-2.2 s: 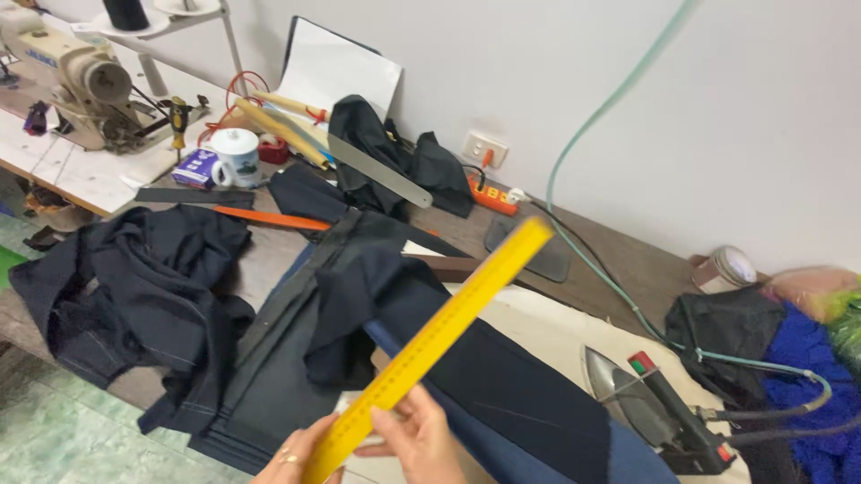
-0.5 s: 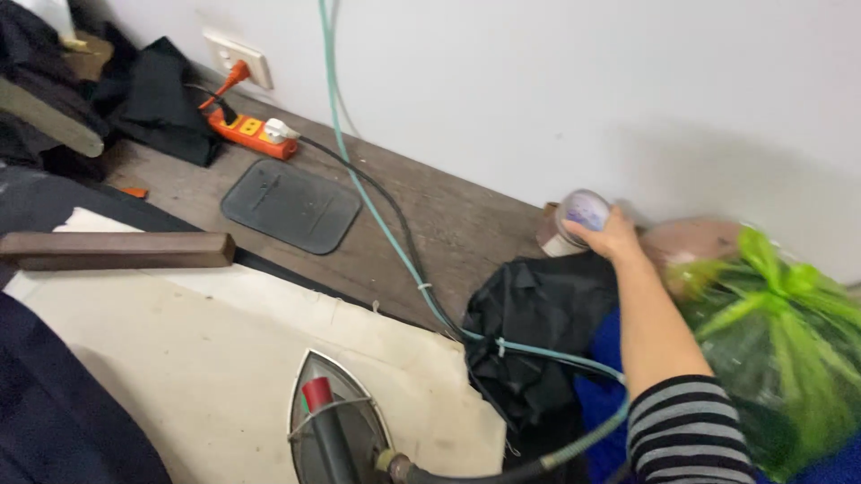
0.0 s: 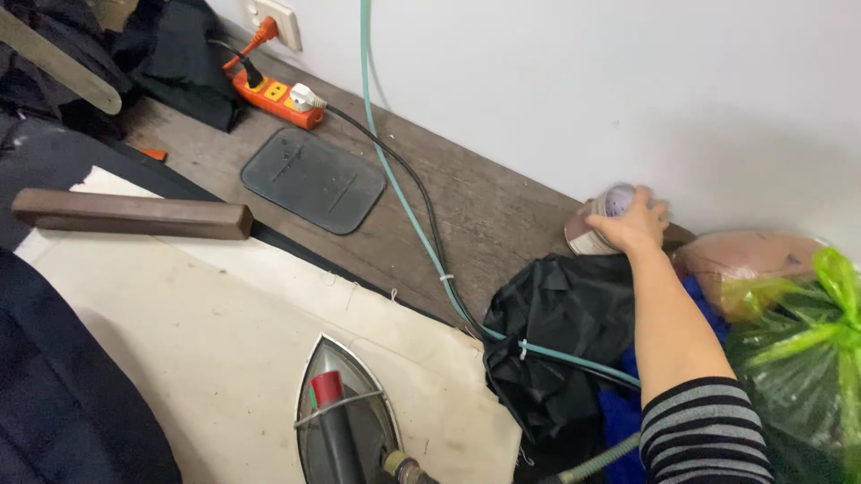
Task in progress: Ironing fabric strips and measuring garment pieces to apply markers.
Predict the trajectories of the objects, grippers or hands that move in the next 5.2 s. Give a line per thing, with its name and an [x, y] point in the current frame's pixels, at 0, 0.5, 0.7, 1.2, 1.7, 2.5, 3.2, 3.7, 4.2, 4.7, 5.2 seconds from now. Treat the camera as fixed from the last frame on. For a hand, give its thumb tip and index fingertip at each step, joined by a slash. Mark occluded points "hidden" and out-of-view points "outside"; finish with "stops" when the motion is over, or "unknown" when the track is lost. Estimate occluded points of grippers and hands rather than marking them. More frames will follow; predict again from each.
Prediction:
jar with perforated lid: [604, 221] [577, 363] outside outside outside outside outside stops
right hand: [582, 218]/[640, 190] [570, 387]/[637, 260] outside outside outside outside outside outside outside outside outside

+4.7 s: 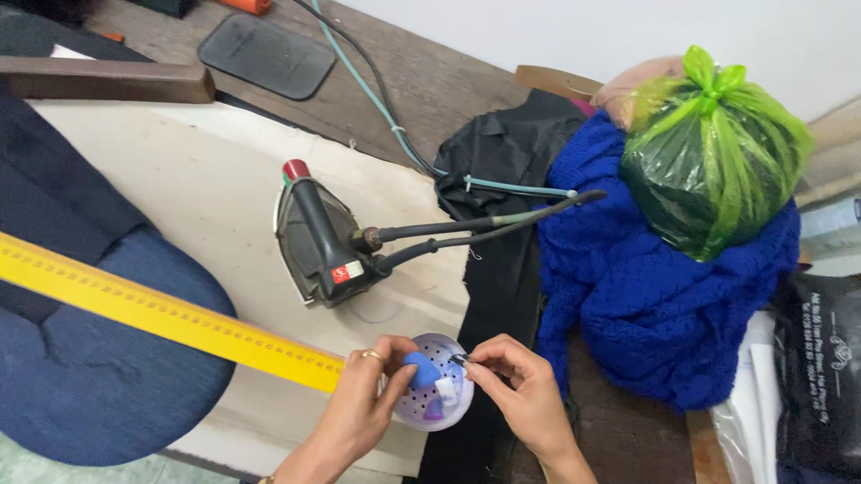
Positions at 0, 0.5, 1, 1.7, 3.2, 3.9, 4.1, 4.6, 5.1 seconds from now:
small razor blade: [460, 359] [442, 354] [441, 349] [433, 368] [429, 365] [427, 383] [427, 366] [433, 356] [429, 386]
right hand: [466, 369]/[467, 366] [448, 362]/[449, 360] [447, 359]/[449, 358] [447, 369]/[441, 370] [449, 374]/[441, 371] [442, 381]/[438, 384] [441, 371]/[436, 371] [443, 360]/[443, 363] [441, 385]/[439, 387]

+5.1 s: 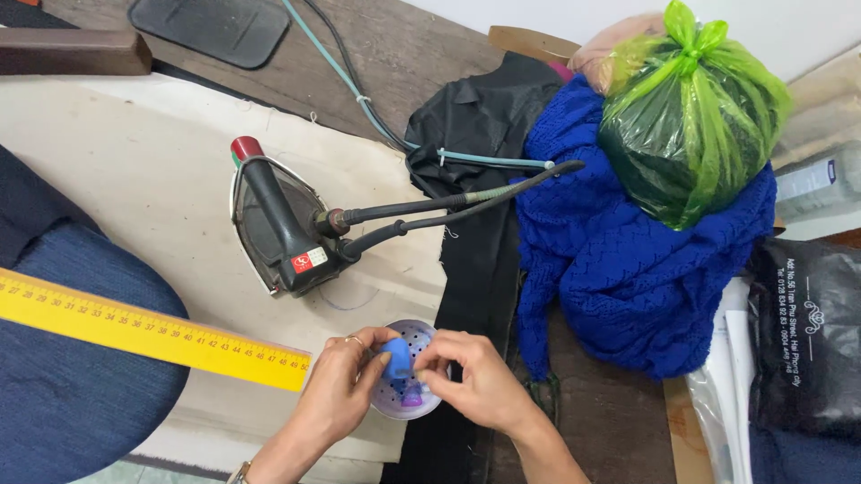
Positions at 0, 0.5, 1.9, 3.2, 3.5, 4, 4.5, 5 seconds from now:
blue tailor's chalk: [397, 359] [397, 358] [409, 370] [393, 381] stops
small razor blade: [406, 375] [405, 362] [441, 343] [398, 403] [397, 403] [396, 402] [399, 404] [397, 411]
left hand: [386, 358]/[396, 341] [385, 359]/[397, 341] [403, 378]/[412, 364] [391, 375]/[392, 379] stops
right hand: [419, 373]/[417, 376] [418, 363]/[413, 364] [451, 351]/[436, 368] [404, 402]/[415, 421] [405, 403]/[414, 424] [404, 405]/[412, 423] [405, 404]/[416, 420] [399, 411]/[406, 433]

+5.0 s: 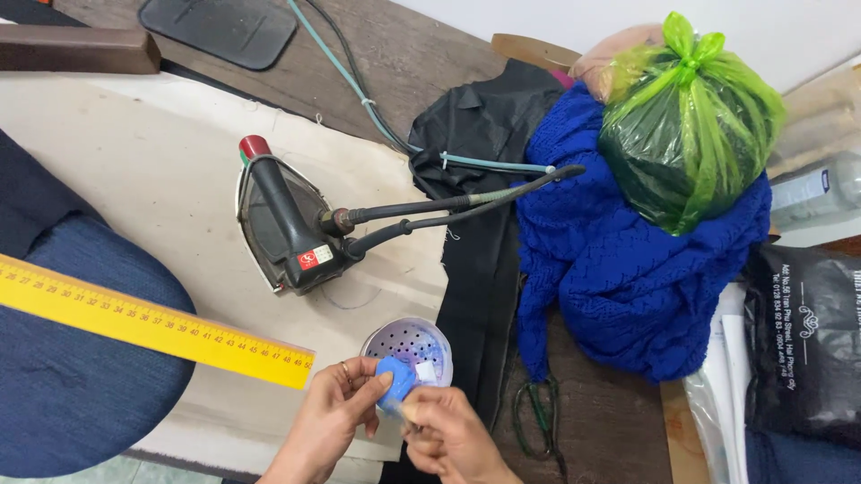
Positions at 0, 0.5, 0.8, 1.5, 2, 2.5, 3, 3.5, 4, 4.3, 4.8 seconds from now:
small razor blade: [400, 409] [407, 395] [413, 381] [405, 397] [403, 404] [405, 393] [398, 405] [402, 399] [407, 385] [409, 389] [404, 393]
right hand: [401, 409]/[408, 431] [415, 391]/[435, 413] [423, 386]/[431, 399] [411, 397]/[430, 418] [403, 403]/[416, 421] [414, 389]/[436, 409] [401, 403]/[413, 421] [411, 396]/[419, 416] [417, 382]/[423, 397] [419, 381]/[427, 402] [414, 387]/[423, 408]

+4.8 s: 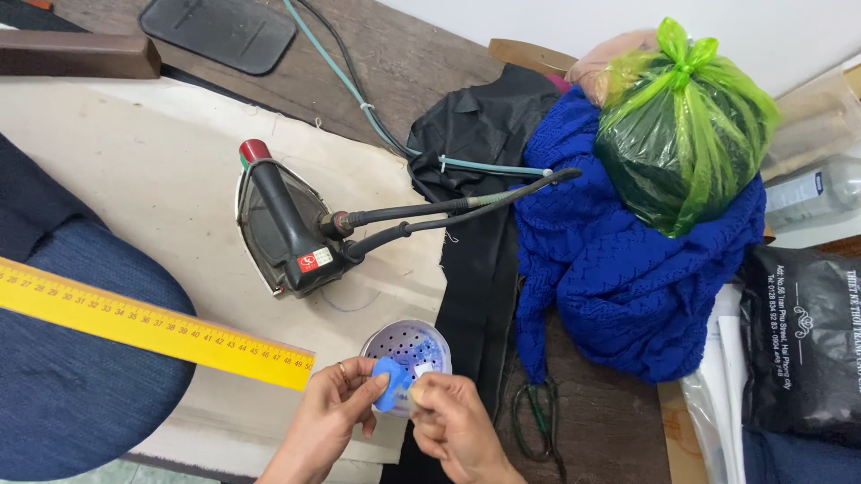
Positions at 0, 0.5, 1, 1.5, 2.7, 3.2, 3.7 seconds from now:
jar with perforated lid: [406, 364] [406, 364] [410, 367] [454, 380] [620, 431] stops
blue tailor's chalk: [389, 383] [386, 385] [393, 368] [398, 360] hidden outside outside
small razor blade: [404, 395] [406, 387] [421, 383] hidden hidden hidden hidden
left hand: [387, 376]/[391, 381] [387, 377]/[394, 380] [387, 380]/[404, 361] [390, 367]/[392, 362] [420, 460]/[412, 462] outside outside
right hand: [413, 389]/[423, 410] [420, 383]/[424, 400] [408, 406]/[438, 330] [430, 418]/[473, 338] [436, 442]/[410, 400] outside outside

